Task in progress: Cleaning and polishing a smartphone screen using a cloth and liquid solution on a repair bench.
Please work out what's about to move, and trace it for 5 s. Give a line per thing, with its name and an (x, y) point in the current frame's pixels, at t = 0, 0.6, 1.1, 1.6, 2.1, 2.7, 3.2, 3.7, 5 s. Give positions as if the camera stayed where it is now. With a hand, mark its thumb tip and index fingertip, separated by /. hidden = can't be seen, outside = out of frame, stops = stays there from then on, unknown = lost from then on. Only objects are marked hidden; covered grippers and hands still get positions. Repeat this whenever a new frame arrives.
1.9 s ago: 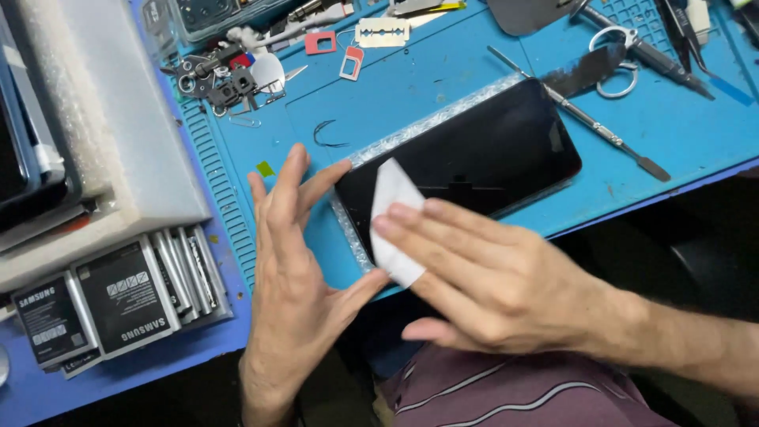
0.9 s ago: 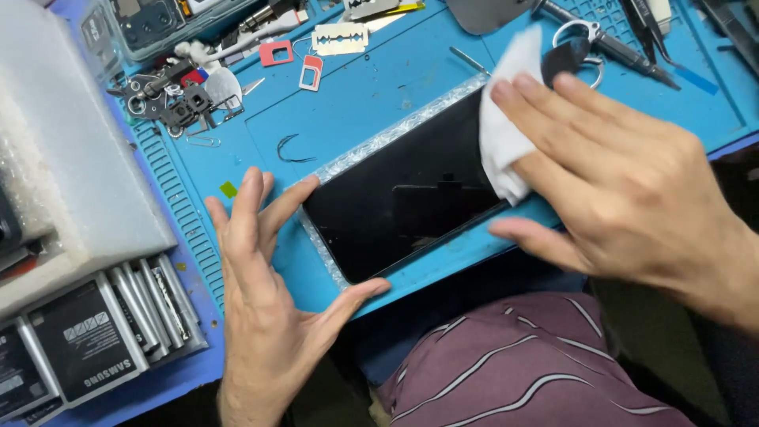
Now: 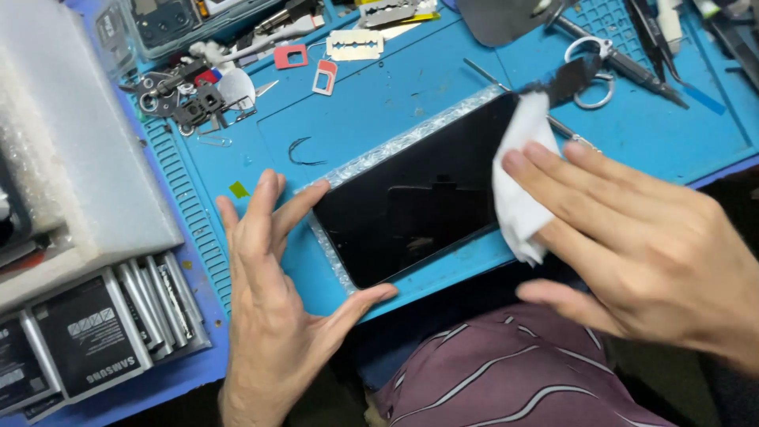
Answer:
black smartphone: (436, 190) (440, 189) (428, 189) (411, 189) (412, 192) (397, 195) (418, 189) (424, 187) (418, 189)
white cleaning cloth: (522, 178) (453, 134) (444, 189) (418, 221) (339, 201) (325, 205) (384, 169) (321, 213) (547, 178)
right hand: (504, 289)/(524, 200) (445, 271)/(471, 176) (448, 310)/(454, 217) (424, 347)/(435, 246) (370, 347)/(371, 241) (356, 353)/(364, 238) (400, 303)/(412, 193) (341, 343)/(344, 225) (547, 295)/(531, 192)

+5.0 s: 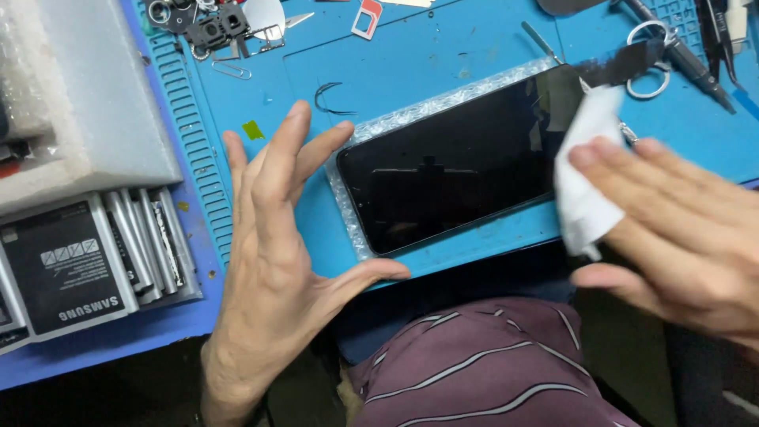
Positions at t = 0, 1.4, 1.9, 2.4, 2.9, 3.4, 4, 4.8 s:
black smartphone: (467, 161) (487, 163) (499, 160) (498, 108) (460, 98) (443, 101) (476, 81) (461, 88)
white cleaning cloth: (588, 172) (720, 144) (718, 96) (714, 9) (502, 70) outside outside outside
left hand: (418, 274)/(299, 123) (417, 266)/(320, 127) (427, 262)/(363, 155) (369, 202)/(353, 118) (339, 153)/(327, 113) (353, 167)/(331, 124) (352, 173)/(338, 118) (348, 179)/(348, 122)
right hand: (568, 291)/(567, 185) (754, 89)/outside unknown

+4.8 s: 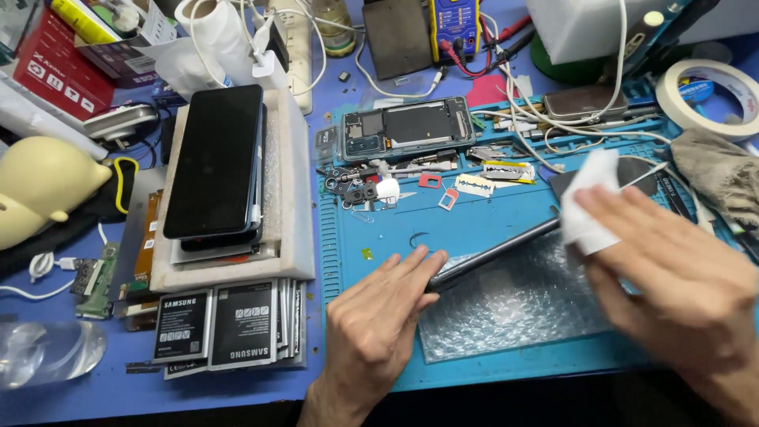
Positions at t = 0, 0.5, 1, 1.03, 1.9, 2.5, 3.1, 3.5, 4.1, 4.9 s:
black smartphone: (504, 249) (518, 242) (558, 238) (562, 237) (506, 299) (437, 325) (450, 302) (399, 311) (406, 367) (377, 362)
white cleaning cloth: (589, 204) (612, 202) (601, 222) (601, 223) (568, 278) (494, 268) (404, 349) (448, 239) (422, 314) (396, 288)
left hand: (433, 289)/(440, 258) (434, 287)/(441, 253) (523, 275)/(522, 220) (535, 273)/(534, 216) (522, 325)/(492, 207) (390, 416)/(456, 280) (392, 394)/(445, 301) (352, 419)/(399, 255) outside/(413, 387) outside/(344, 383)
right hand: (580, 250)/(568, 217) (604, 217)/(602, 192) (614, 225)/(618, 206) (613, 225)/(616, 210) (578, 311)/(564, 282) (504, 279)/(481, 265) outside/(416, 355) (468, 251)/(458, 237) (436, 312)/(429, 307) (418, 301)/(400, 279)

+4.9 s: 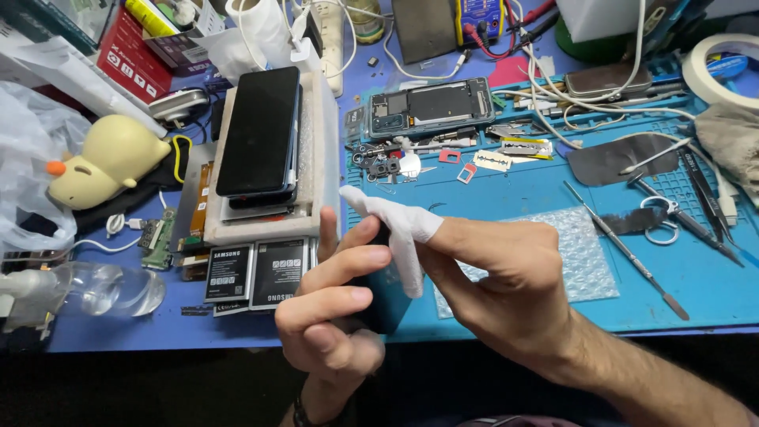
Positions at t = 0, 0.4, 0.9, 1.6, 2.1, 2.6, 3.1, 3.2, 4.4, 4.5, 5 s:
black smartphone: (379, 282) (371, 308) (454, 292) (418, 291) (424, 296) (453, 291) (468, 291) (473, 291) (509, 294) (504, 300) (496, 318)
white cleaning cloth: (401, 231) (405, 267) (502, 256) (490, 254) (501, 270) (517, 248) (526, 245) (530, 246) (557, 233) (550, 232) (541, 245)
left hand: (311, 336)/(352, 300) (315, 426)/(336, 374) (384, 374)/(404, 369) (381, 307)/(376, 279) (372, 314)/(340, 316) (404, 335)/(391, 334) (418, 357)/(401, 351) (421, 357)/(404, 353) (529, 394)/(505, 393) (537, 409)/(505, 401) (515, 370)/(464, 306)
right hand: (420, 245)/(404, 223) (411, 291)/(423, 292) (499, 275)/(482, 250) (517, 285)/(488, 256) (513, 276)/(501, 266) (535, 263)/(521, 241) (546, 260)/(526, 245) (545, 260)/(532, 237) (558, 251)/(553, 225) (556, 261)/(553, 228) (564, 272)/(533, 240)

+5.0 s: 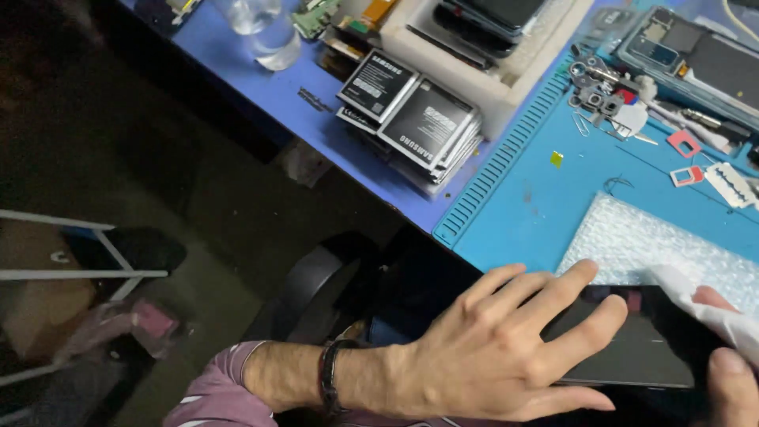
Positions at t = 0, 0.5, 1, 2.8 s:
black smartphone: (617, 337) (614, 326) (613, 236) (535, 224)
white cleaning cloth: (709, 311) (739, 346) (758, 317) (704, 335)
stack of phones with a blue-edged phone on top: (492, 14) (492, 14) (492, 14) outside
left hand: (617, 398)/(618, 305) (582, 386)/(622, 286) (581, 307)/(599, 153) outside
right hand: (723, 354)/(692, 297) (711, 347)/(718, 303) outside (721, 357)/(713, 333)

